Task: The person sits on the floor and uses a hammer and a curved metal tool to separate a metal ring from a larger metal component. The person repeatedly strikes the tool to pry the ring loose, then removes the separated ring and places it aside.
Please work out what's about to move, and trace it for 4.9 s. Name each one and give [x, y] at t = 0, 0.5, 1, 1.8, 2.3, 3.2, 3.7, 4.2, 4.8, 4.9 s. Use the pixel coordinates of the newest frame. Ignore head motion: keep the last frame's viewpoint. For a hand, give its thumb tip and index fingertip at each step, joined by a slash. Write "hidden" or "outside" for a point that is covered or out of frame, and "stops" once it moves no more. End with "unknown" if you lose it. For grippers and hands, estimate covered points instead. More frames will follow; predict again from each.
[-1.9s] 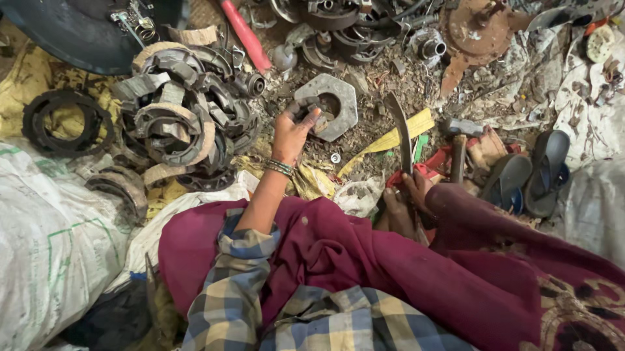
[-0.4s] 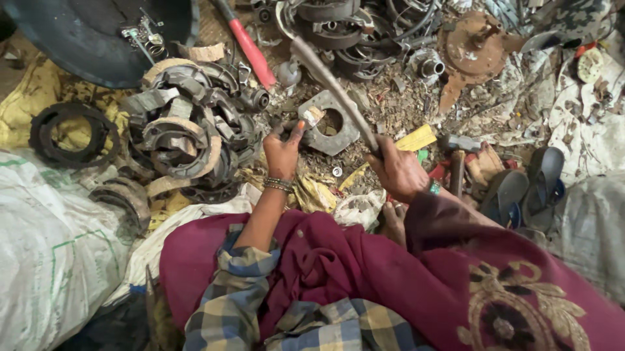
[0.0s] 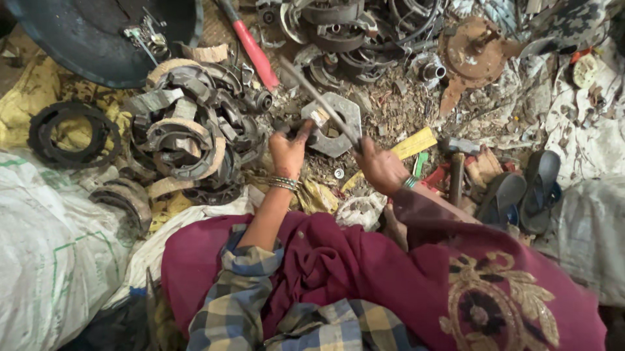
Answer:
curved machete-like metal blade: [321, 101] [324, 98] [348, 78] [366, 141] [370, 151] [419, 149] [335, 129] [338, 112] [370, 80] [405, 67]
left hand: [309, 124]/[308, 126] [314, 123]/[312, 123] [315, 122]/[312, 123] [319, 123]/[314, 125] [312, 120]/[309, 123] [309, 120]/[305, 123] [303, 117]/[299, 121] [306, 121]/[302, 140] [308, 125]/[304, 133] [311, 126]/[305, 127]
right hand: [356, 151]/[365, 148] [357, 146]/[366, 147] [366, 140]/[374, 139] [362, 159]/[370, 152] [368, 160]/[373, 157] [375, 162]/[378, 156] [362, 177]/[370, 170] [364, 163]/[368, 162] [378, 141]/[386, 141] [395, 140]/[399, 136]

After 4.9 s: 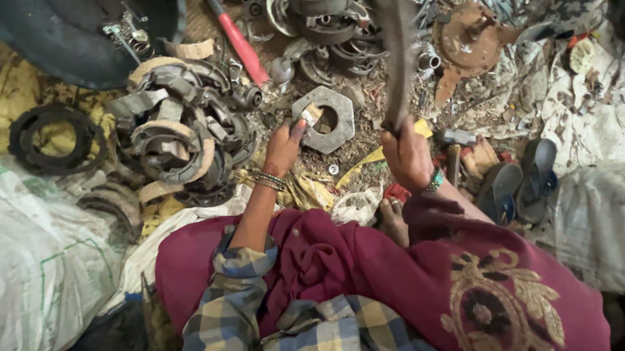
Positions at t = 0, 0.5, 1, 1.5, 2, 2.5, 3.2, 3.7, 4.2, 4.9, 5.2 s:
curved machete-like metal blade: [399, 60] [407, 58] [396, 60] [375, 67] [348, 84] [336, 80] [486, 115] [522, 139] [517, 104] [323, 111] [393, 55]
right hand: [390, 135]/[394, 131] [389, 130]/[390, 132] [387, 140]/[388, 135] [378, 145]/[382, 143] [366, 152]/[371, 151] [363, 149]/[368, 149] [373, 137]/[374, 133] [397, 139]/[392, 136] [393, 136]/[390, 140] [358, 146]/[362, 147] [382, 135]/[386, 131]

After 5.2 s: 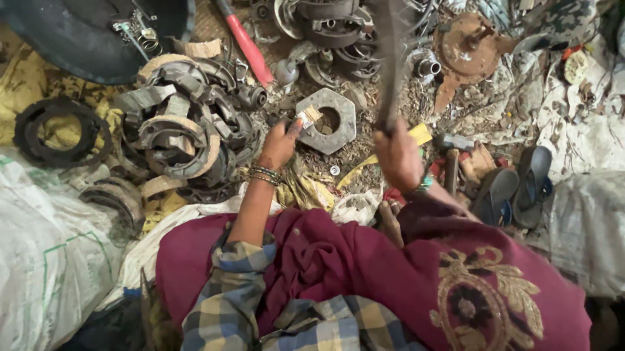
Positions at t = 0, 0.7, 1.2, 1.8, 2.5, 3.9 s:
curved machete-like metal blade: [393, 60] [516, 132] [506, 99] [510, 144] [321, 109] [360, 159]
curved metal brake shoe: [305, 119] [307, 118] [308, 118] [306, 118] [302, 119] [277, 138]
left hand: [302, 121]/[291, 124] [303, 121]/[293, 129] [304, 119]/[295, 122] [303, 119]/[291, 127] [305, 117]/[294, 118] [272, 139]/[265, 134]
right hand: [381, 138]/[384, 135] [385, 143]/[380, 142] [382, 132]/[382, 128] [369, 134]/[368, 139] [344, 158]/[352, 151] [368, 206]/[368, 200]

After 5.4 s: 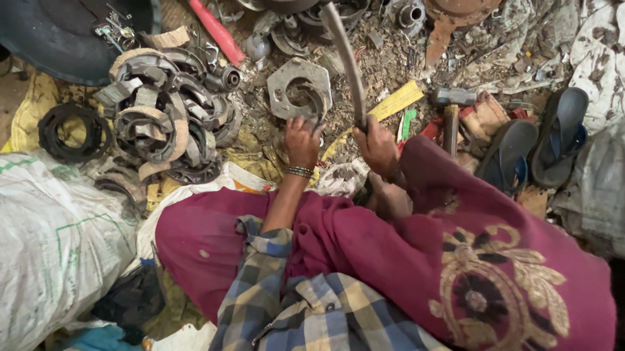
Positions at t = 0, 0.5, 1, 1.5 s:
curved machete-like metal blade: [350, 66] [361, 59] [353, 71] [367, 84]
right hand: [357, 131]/[364, 127] [359, 124]/[376, 109] [353, 129]/[361, 123] [358, 125]/[364, 115]

